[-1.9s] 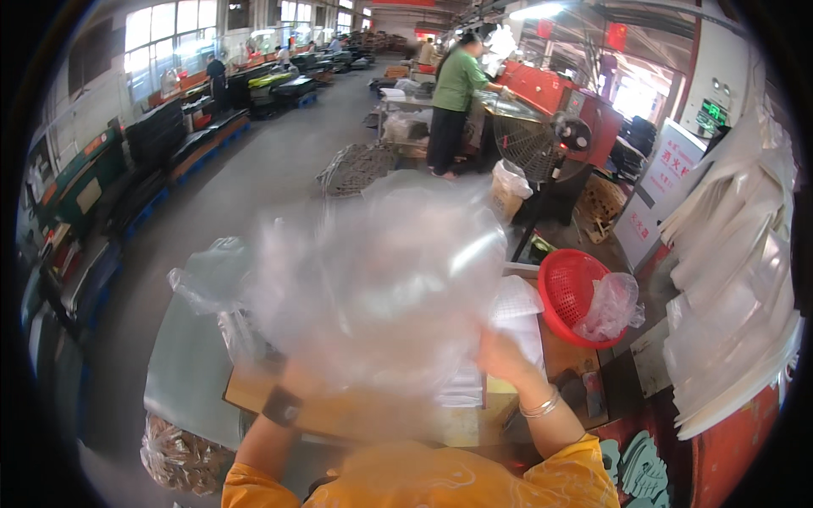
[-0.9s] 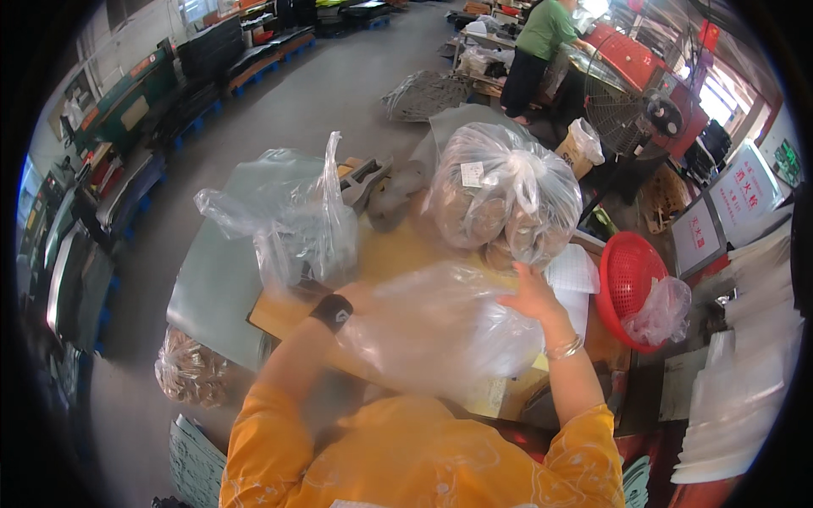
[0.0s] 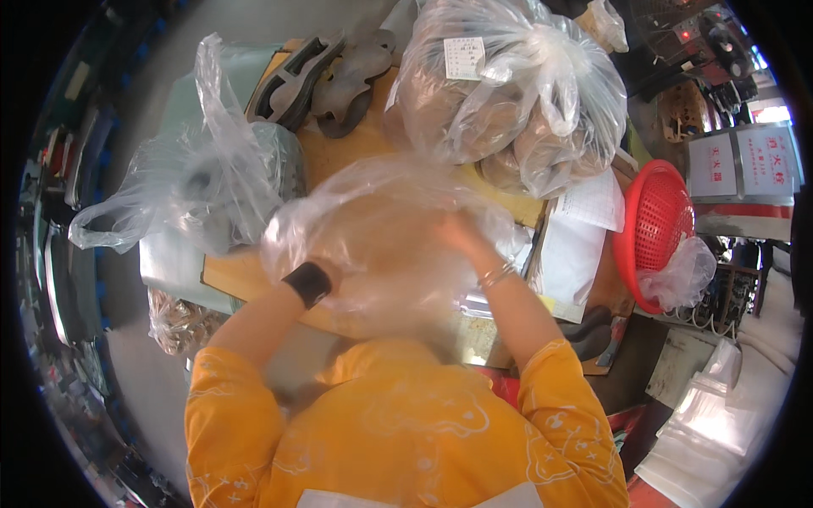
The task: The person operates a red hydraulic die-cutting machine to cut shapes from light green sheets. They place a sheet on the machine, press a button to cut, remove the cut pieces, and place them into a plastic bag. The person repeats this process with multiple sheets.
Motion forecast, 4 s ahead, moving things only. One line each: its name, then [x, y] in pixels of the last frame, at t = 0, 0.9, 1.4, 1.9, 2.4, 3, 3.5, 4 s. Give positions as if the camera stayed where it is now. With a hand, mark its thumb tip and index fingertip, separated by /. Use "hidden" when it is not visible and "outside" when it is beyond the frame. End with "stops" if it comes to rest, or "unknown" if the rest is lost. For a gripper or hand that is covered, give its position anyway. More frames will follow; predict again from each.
clear plastic bag: [387, 241] [374, 232] [393, 236] [393, 236] [393, 236] [393, 236] [368, 209] [373, 237]
stack of green cut pieces: hidden hidden [561, 451] [561, 454] [570, 462] [568, 439] [345, 314] [350, 261]
left hand: [342, 289]/[343, 273] [347, 259]/[339, 235] [458, 293]/[449, 292] [578, 445]/[592, 418] [562, 453]/[586, 447] [518, 370]/[543, 341] [362, 303]/[360, 279] [353, 318]/[350, 293]
right hand: [424, 228]/[423, 221] [391, 293]/[388, 268] [569, 470]/[579, 467] [546, 474]/[558, 466] [551, 477]/[581, 474] [562, 466]/[579, 435] [360, 301]/[351, 294] [356, 251]/[351, 250]

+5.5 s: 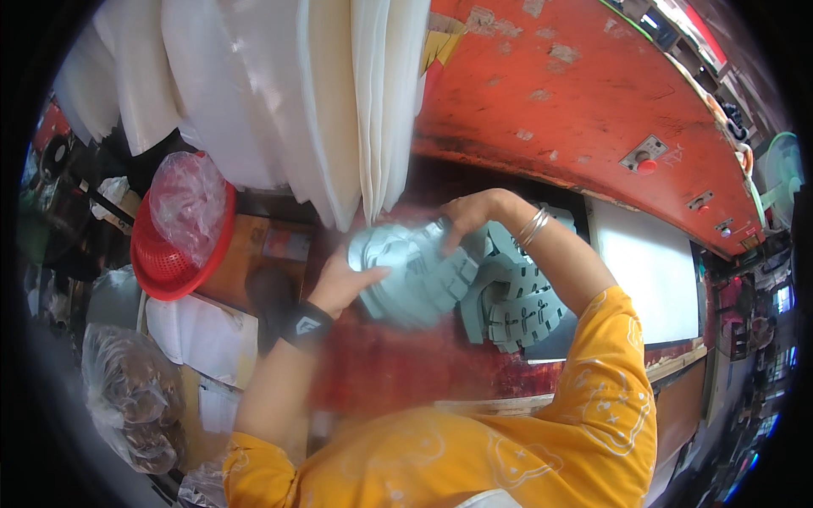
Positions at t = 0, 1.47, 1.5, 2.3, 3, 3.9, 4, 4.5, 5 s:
clear plastic bag: [203, 486] [203, 486] [203, 486] [203, 486] [203, 486] [230, 507] [225, 502] stops
stack of green cut pieces: [410, 272] [369, 361] [369, 360] [356, 366] [282, 427] [236, 506] [244, 497] [257, 491] [260, 494]
left hand: [382, 268]/[372, 238] [360, 390]/[326, 316] [362, 392]/[329, 317] [368, 387]/[337, 341] [232, 443]/[249, 394] outside/[258, 507] outside/[264, 507] [276, 503]/[278, 503] outside/[291, 499]
right hand: [445, 253]/[445, 236] [410, 384]/[398, 310] [408, 384]/[400, 308] [380, 375]/[368, 330] [306, 432]/[281, 390] [229, 507]/[233, 500] outside/[239, 500] [267, 502]/[255, 484] outside/[280, 489]

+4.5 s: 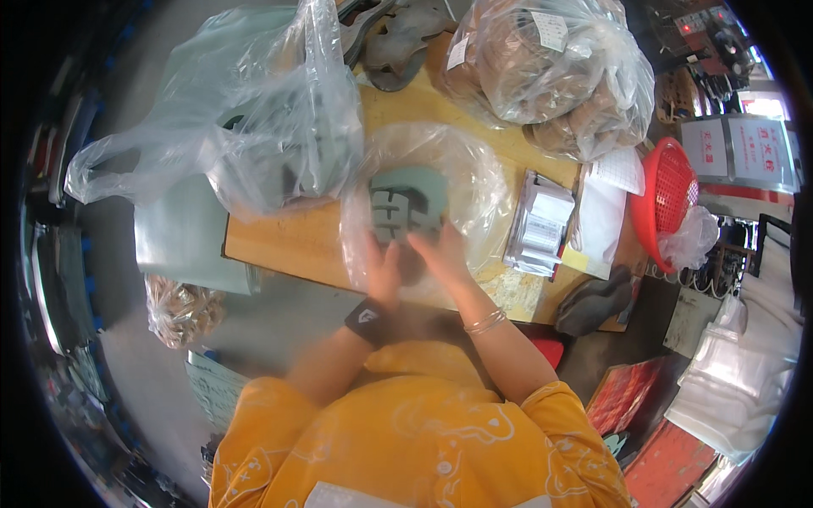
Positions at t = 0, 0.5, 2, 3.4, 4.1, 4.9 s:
stack of green cut pieces: hidden hidden [587, 469] [610, 443] [610, 433] [611, 436]
left hand: [394, 245]/[372, 230] [385, 256]/[387, 257] [589, 461]/[593, 453] [614, 429]/[635, 414] [614, 412]/[631, 411] [616, 415]/[626, 420]
right hand: [408, 241]/[425, 218] [398, 275]/[409, 249] [561, 478]/[570, 472] [596, 452]/[610, 441] stops

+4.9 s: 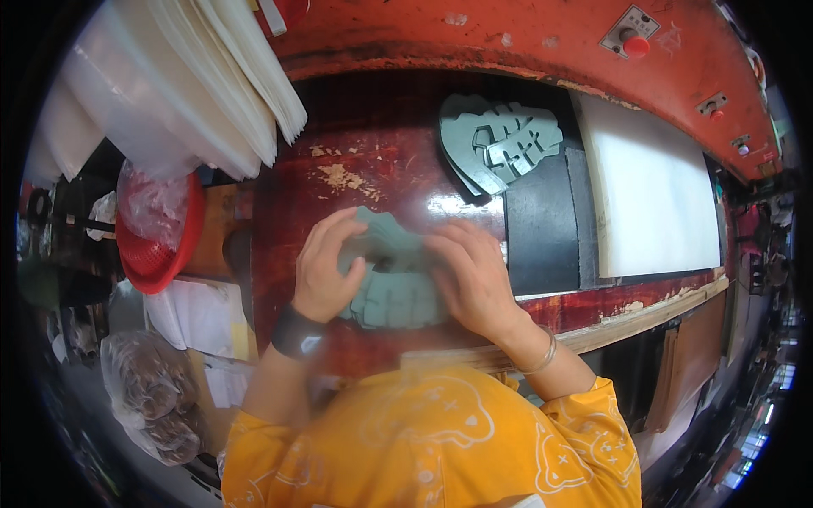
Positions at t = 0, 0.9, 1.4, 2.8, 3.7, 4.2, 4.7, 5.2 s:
stack of green cut pieces: [391, 271] [394, 268] [394, 274] [409, 282] [395, 328] [395, 308] [389, 312] [377, 312]
left hand: [355, 258]/[359, 228] [377, 363]/[371, 357] [379, 411]/[382, 414] [341, 353]/[331, 303] [361, 368]/[336, 296] [369, 328]/[318, 265] [374, 346]/[322, 259] [371, 340]/[329, 284]
right hand: [444, 270]/[432, 236] [451, 250]/[451, 222] [610, 245]/[620, 226] [463, 355]/[454, 309] [454, 356]/[441, 277] [451, 313]/[448, 257] [428, 332]/[430, 260] [410, 323]/[411, 269]

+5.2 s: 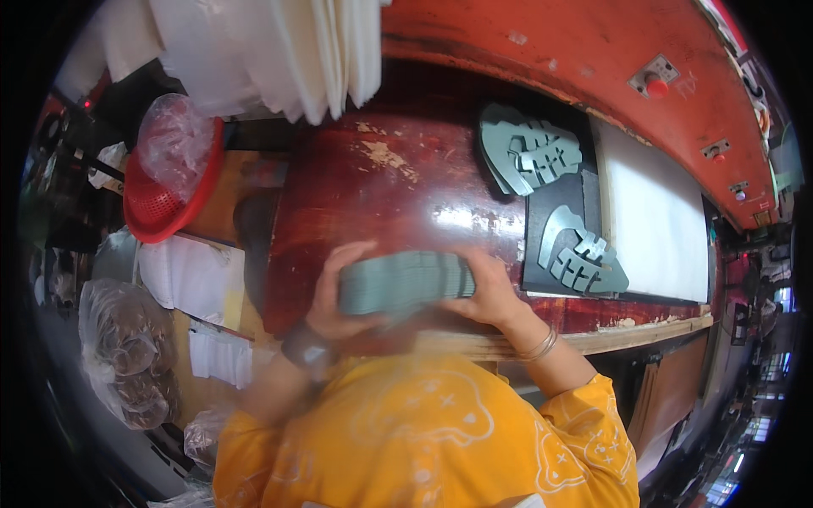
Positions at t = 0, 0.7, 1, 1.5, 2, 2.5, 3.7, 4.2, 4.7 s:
clear plastic bag: [207, 436] [207, 436] [207, 436] [203, 463] [222, 458] [232, 450] [230, 433] [220, 434] [206, 430]
stack of green cut pieces: [404, 283] [211, 457] [218, 476] [219, 390] [234, 437] [196, 420] [249, 418] [258, 423] hidden
left hand: [389, 313]/[362, 247] [207, 468]/[196, 440] [204, 469]/[207, 457] [220, 404]/[220, 402] [285, 371]/[284, 366] [266, 364]/[256, 361] [219, 398]/[216, 391] [215, 404]/[218, 404] [206, 370]/[184, 334]
right hand: [430, 302]/[439, 249] [228, 455]/[227, 443] [219, 470]/[231, 472] [218, 382]/[226, 383] [213, 417]/[230, 416] [191, 413]/[201, 412] [246, 413]/[245, 391] [239, 406]/[245, 394] [255, 382]/[244, 362]

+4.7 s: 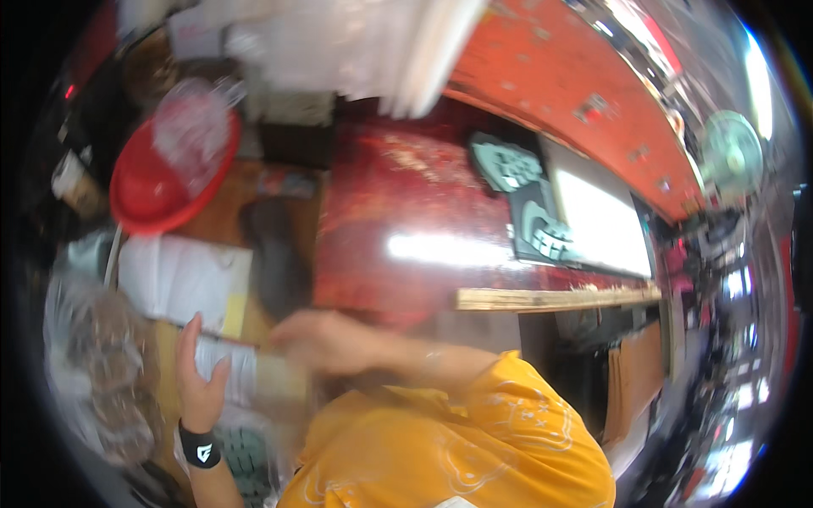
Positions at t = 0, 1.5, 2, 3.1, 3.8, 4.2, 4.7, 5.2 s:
stack of green cut pieces: [506, 163] [486, 197] [480, 192] [469, 209] [473, 217] [466, 235] [295, 353] [224, 485]
left hand: [228, 364]/[204, 319] [443, 243]/[433, 182] [433, 233]/[424, 174] [438, 256]/[428, 201] [438, 264]/[428, 215] [442, 290]/[427, 226] [279, 367]/[255, 319] [221, 467]/[215, 449]
right hand: [304, 360]/[287, 341] [483, 238]/[485, 195] [472, 240]/[478, 194] [465, 248]/[463, 209] [467, 250]/[462, 218] [466, 259]/[460, 223] [333, 329]/[309, 323] [247, 473]/[239, 467]

